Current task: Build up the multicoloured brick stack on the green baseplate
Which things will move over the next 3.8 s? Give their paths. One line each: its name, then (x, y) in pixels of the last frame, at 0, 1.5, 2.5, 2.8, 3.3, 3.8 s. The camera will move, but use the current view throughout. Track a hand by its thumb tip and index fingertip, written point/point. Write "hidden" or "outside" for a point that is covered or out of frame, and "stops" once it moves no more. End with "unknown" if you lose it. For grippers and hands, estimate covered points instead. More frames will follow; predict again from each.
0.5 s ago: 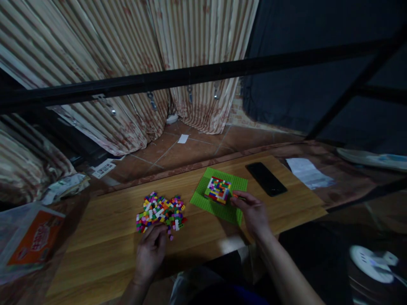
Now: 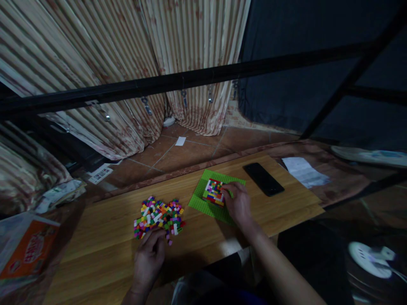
small red brick: (222, 190) (205, 202) (221, 203) (225, 192) (224, 192) (226, 189)
right hand: (223, 189)/(220, 190) (210, 209)/(205, 206) (223, 203)/(222, 202) (228, 193)/(225, 192) (224, 191)/(226, 188) (225, 188)/(227, 186)

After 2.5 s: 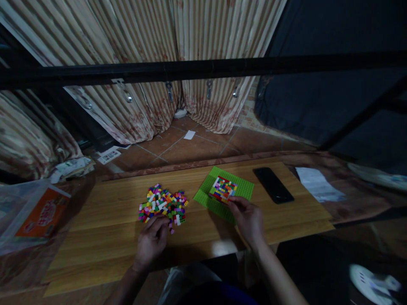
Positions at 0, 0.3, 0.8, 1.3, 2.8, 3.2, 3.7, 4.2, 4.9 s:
small red brick: (227, 201) (233, 192) (231, 191) (233, 188) hidden hidden hidden hidden hidden
small green brick: hidden hidden hidden hidden (182, 221) (192, 214) (238, 199) (236, 190) (234, 189)
right hand: (230, 202)/(228, 201) (235, 192)/(232, 191) (232, 190)/(233, 187) (234, 187)/(235, 185) (186, 224)/(180, 224) (194, 218)/(190, 217) (239, 199)/(241, 199) (236, 192)/(236, 191) (232, 187)/(236, 186)

